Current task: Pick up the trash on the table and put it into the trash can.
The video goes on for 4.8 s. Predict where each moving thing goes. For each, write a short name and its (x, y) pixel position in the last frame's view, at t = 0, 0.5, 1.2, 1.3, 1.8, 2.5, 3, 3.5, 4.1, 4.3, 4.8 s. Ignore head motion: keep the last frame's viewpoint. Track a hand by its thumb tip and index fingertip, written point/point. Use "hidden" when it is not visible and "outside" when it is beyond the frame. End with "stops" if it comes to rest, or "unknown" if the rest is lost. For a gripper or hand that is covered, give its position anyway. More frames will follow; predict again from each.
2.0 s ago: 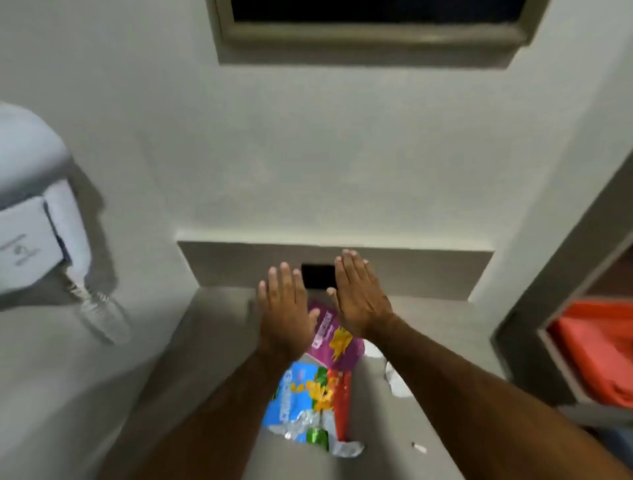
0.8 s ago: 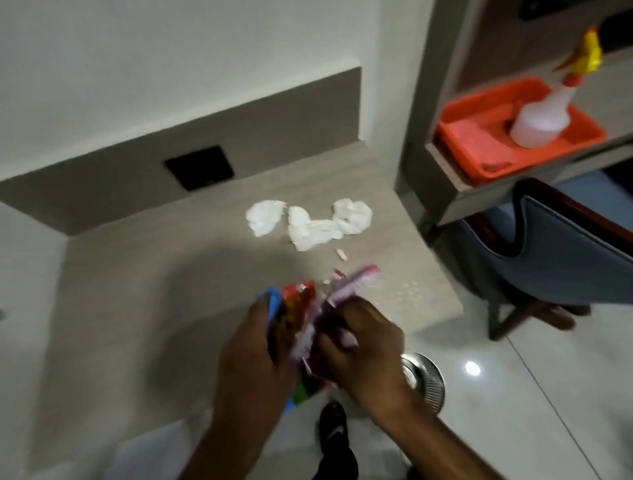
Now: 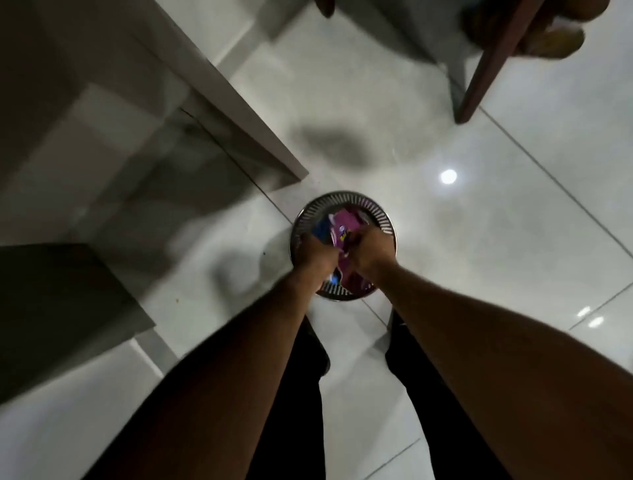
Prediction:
purple snack wrapper: (346, 242) (343, 230) stops
long crumpled white tissue: hidden hidden hidden hidden outside (344, 288) (343, 256) stops
small crumpled white tissue: hidden hidden hidden hidden outside (438, 217) (367, 249) (363, 229) stops
left hand: (333, 244)/(325, 234) (331, 210)/(334, 185) unknown
right hand: (345, 254)/(348, 245) (382, 223)/(379, 229) unknown

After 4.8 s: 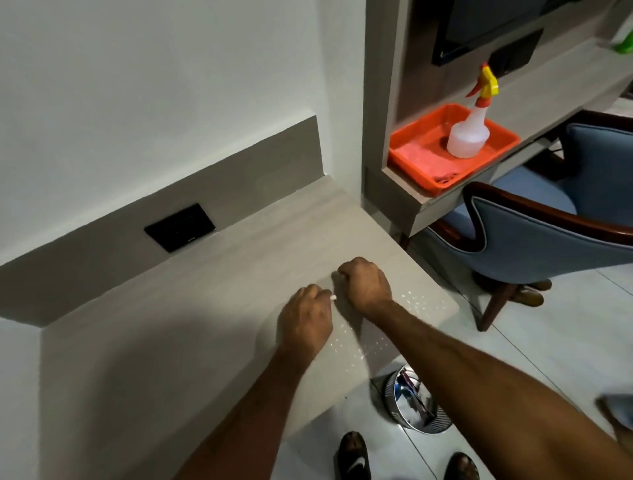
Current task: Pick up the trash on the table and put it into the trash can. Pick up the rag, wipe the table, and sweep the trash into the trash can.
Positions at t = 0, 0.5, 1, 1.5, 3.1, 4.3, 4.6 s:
white cigarette butt: (340, 273) (481, 374) (444, 407) hidden hidden hidden hidden
white cigarette butt: (332, 297) (465, 372) (419, 401) hidden hidden hidden hidden
pink-orange rag: (427, 161) hidden hidden hidden (414, 154) (461, 420) (469, 416)
perforated metal trash can: (418, 400) (418, 400) (418, 400) (418, 400) (418, 400) (423, 394) (432, 388)
left hand: (325, 301)/(328, 301) (462, 374)/(461, 371) (420, 403)/(416, 402) (477, 374)/(470, 362) (384, 227)/(349, 205) (408, 412)/(390, 414) (416, 410)/(413, 409)
right hand: (345, 272)/(343, 276) (485, 381)/(483, 371) (450, 412)/(447, 408) (500, 395)/(494, 389) (426, 149)/(427, 150) (456, 412)/(462, 398) (466, 399)/(468, 388)

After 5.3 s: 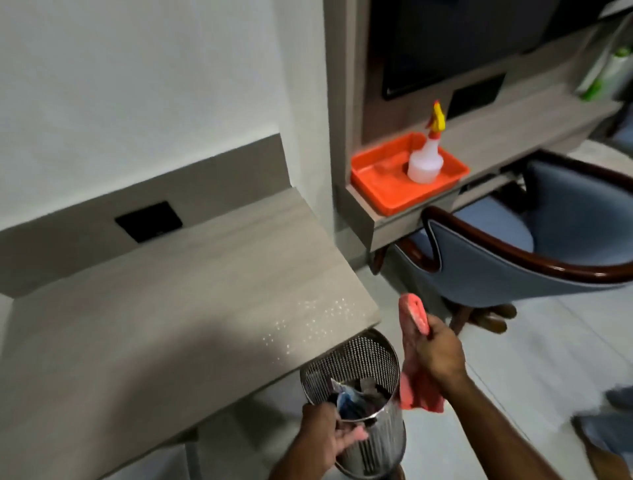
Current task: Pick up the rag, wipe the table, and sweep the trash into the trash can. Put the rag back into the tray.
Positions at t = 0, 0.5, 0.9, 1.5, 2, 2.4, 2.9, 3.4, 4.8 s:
blue multicolored snack wrapper: (348, 401) (343, 402) (336, 407) (326, 413) (317, 419) (356, 421) (371, 401) (371, 401) hidden
pink-orange rag: (417, 354) (349, 309) (357, 368) (289, 324) (376, 397) (399, 430) (394, 418) (435, 373) (384, 177)
perforated metal trash can: (354, 396) (352, 403) (345, 408) (317, 418) (344, 408) (364, 413) (374, 404) (405, 401) hidden
left hand: (342, 417)/(347, 415) (337, 408)/(346, 406) (332, 418)/(340, 412) (302, 426)/(301, 421) (333, 432)/(328, 418) (357, 434)/(351, 427) (369, 430)/(370, 426) (433, 367)/(428, 362) (371, 162)/(380, 150)
right hand: (410, 327)/(410, 320) (334, 333)/(321, 313) (359, 379)/(337, 369) (280, 353)/(272, 341) (369, 422)/(355, 402) (396, 435)/(379, 418) (400, 426)/(385, 406) (437, 402)/(434, 376) (392, 190)/(403, 184)

